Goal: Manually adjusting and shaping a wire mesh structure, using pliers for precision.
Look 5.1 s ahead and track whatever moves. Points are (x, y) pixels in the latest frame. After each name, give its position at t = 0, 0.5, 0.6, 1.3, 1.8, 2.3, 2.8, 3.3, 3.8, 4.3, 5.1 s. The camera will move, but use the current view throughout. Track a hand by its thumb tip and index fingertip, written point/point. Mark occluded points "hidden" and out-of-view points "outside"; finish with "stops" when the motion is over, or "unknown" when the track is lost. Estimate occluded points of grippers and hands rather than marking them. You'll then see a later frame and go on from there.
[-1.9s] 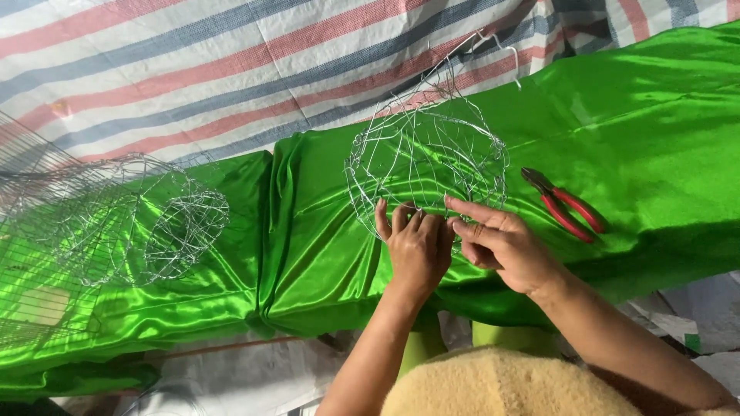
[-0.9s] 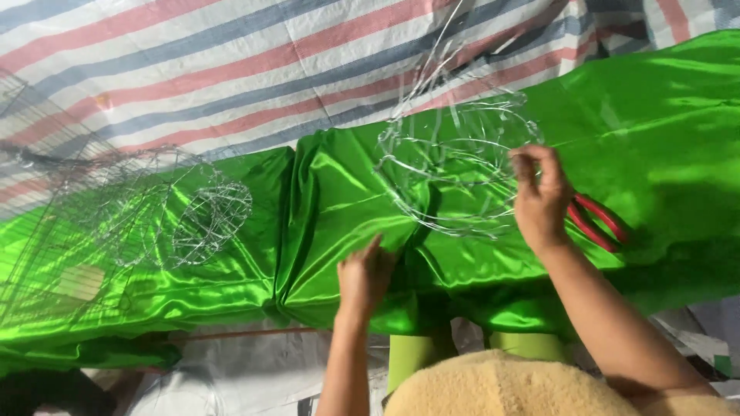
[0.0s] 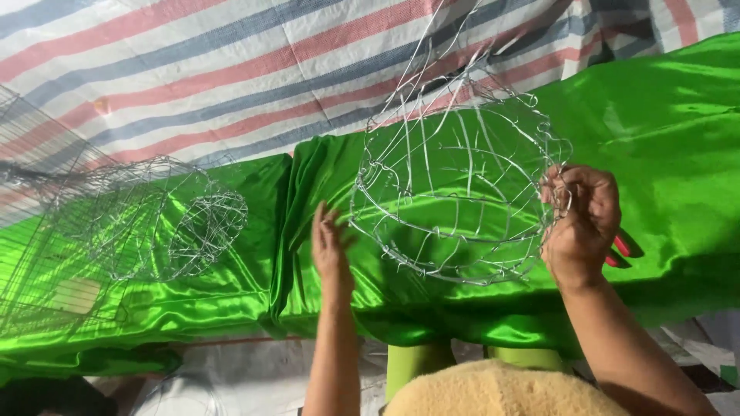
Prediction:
round silver wire frame with loose ends: (460, 179) (476, 144) (477, 140) (447, 186) (447, 186) (443, 171) (430, 167) (430, 169) (423, 170) (430, 163) (443, 155)
left hand: (325, 223)/(321, 203) (357, 215)/(353, 204) (396, 231)/(380, 221) (374, 228)/(386, 232) (379, 219)/(363, 185) (352, 166)/(361, 135) (473, 241)/(454, 222) (472, 238)/(467, 229) (458, 255)/(449, 226) (468, 241)/(455, 224) (319, 193)/(308, 184)
right hand: (566, 185)/(567, 183) (572, 164)/(572, 167) (556, 166)/(553, 171) (552, 188)/(541, 175) (551, 134)/(504, 136) (548, 163)/(514, 181) (504, 216)/(479, 187) (473, 253)/(480, 245) (448, 257)/(449, 242) (448, 249)/(461, 240) (479, 206)/(490, 210)

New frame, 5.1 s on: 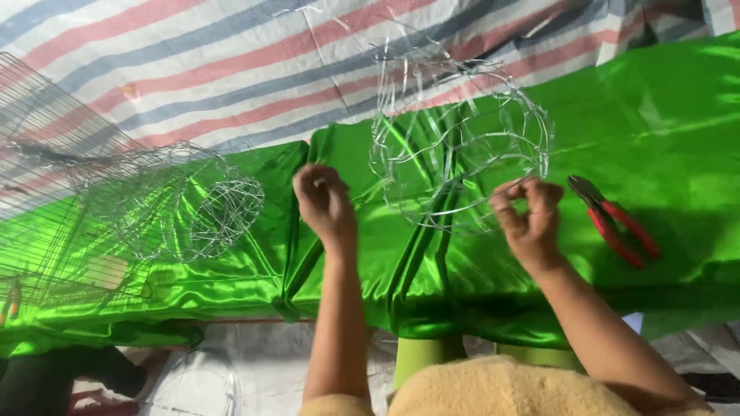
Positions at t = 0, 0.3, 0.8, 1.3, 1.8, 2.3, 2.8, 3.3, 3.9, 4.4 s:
round silver wire frame with loose ends: (460, 141) (484, 130) (475, 140) (484, 144) (485, 164) (481, 164) (481, 167) (484, 170) stops
left hand: (331, 178)/(320, 168) (373, 183)/(366, 168) (365, 202)/(359, 188) (466, 233)/(447, 205) (464, 249)/(423, 216) (470, 257)/(438, 243) (481, 255)/(480, 249) (477, 256)/(476, 258) (442, 247)/(442, 254) (444, 248)/(431, 243)
right hand: (496, 195)/(507, 200) (578, 172)/(563, 171) (557, 190)/(559, 190) (513, 224)/(525, 226) (486, 256)/(496, 244) (484, 257)/(498, 230) (512, 257)/(491, 250) (510, 254)/(495, 256) (526, 246)/(525, 239) (528, 245)/(526, 245)

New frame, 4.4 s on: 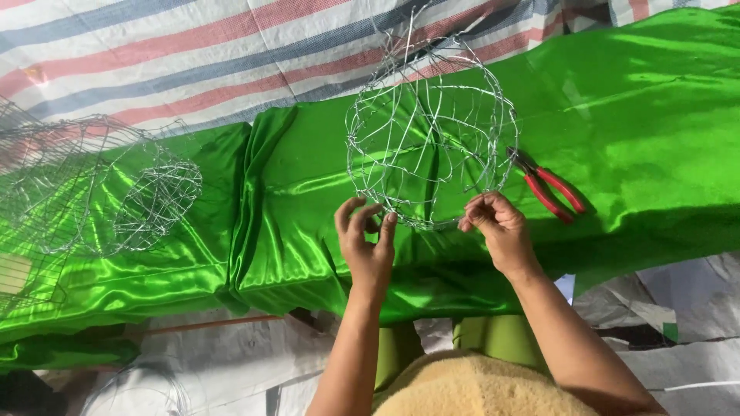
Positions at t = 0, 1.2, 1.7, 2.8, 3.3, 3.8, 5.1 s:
round silver wire frame with loose ends: (431, 141) (438, 142) (436, 147) (456, 148) (433, 134) (436, 141) (431, 146)
left hand: (393, 215)/(380, 211) (463, 178)/(459, 169) (395, 171)/(399, 162) (316, 166)/(312, 159) (370, 197)/(339, 161) (382, 165)/(356, 135) (486, 186)/(461, 168)
right hand: (471, 209)/(470, 209) (466, 212)/(465, 206) (495, 206)/(499, 193) (554, 161)/(550, 161) (517, 168)/(506, 173) (461, 206)/(467, 194) (445, 229)/(452, 220)

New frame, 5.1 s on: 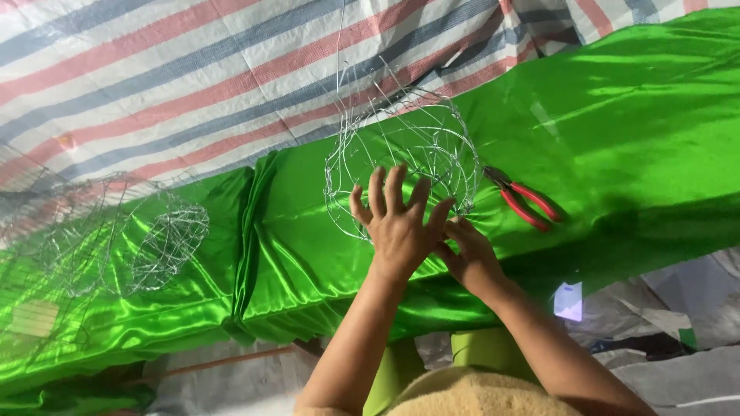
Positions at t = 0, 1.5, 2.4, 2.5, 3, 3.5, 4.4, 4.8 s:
round silver wire frame with loose ends: (401, 168) (395, 166) (395, 171) (396, 168) (392, 167) (398, 160) (393, 166) (371, 183)
left hand: (448, 197)/(425, 184) (432, 225)/(418, 212) (417, 226)/(414, 208) (418, 226)/(416, 210) (335, 208)/(322, 196) (339, 197)/(319, 180) (293, 204)/(288, 195) (279, 203)/(293, 190)
right hand: (426, 243)/(432, 234) (441, 215)/(431, 221) (451, 223)/(454, 236) (466, 206)/(471, 215) (437, 205)/(430, 206) (431, 213)/(426, 211) (462, 206)/(455, 209) (420, 233)/(412, 233)

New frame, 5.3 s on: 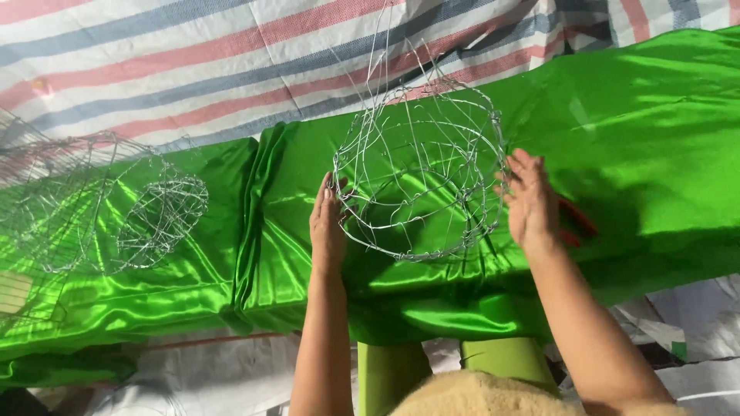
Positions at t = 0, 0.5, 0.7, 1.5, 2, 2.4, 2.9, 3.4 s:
round silver wire frame with loose ends: (420, 171) (419, 172) (418, 172) (418, 175) (420, 215) (407, 221) (406, 232) (413, 240)
left hand: (327, 193)/(327, 174) (324, 193)/(326, 174) (324, 194)/(325, 175) (324, 193)/(328, 172) (327, 191)/(342, 173) (319, 191)/(336, 174) (321, 192)/(335, 177) (328, 193)/(342, 178)
right hand: (542, 159)/(517, 151) (509, 175)/(488, 163) (503, 177)/(486, 168) (522, 169)/(502, 157) (500, 168)/(475, 173) (519, 159)/(488, 181) (506, 186)/(492, 198) (496, 160)/(474, 186)

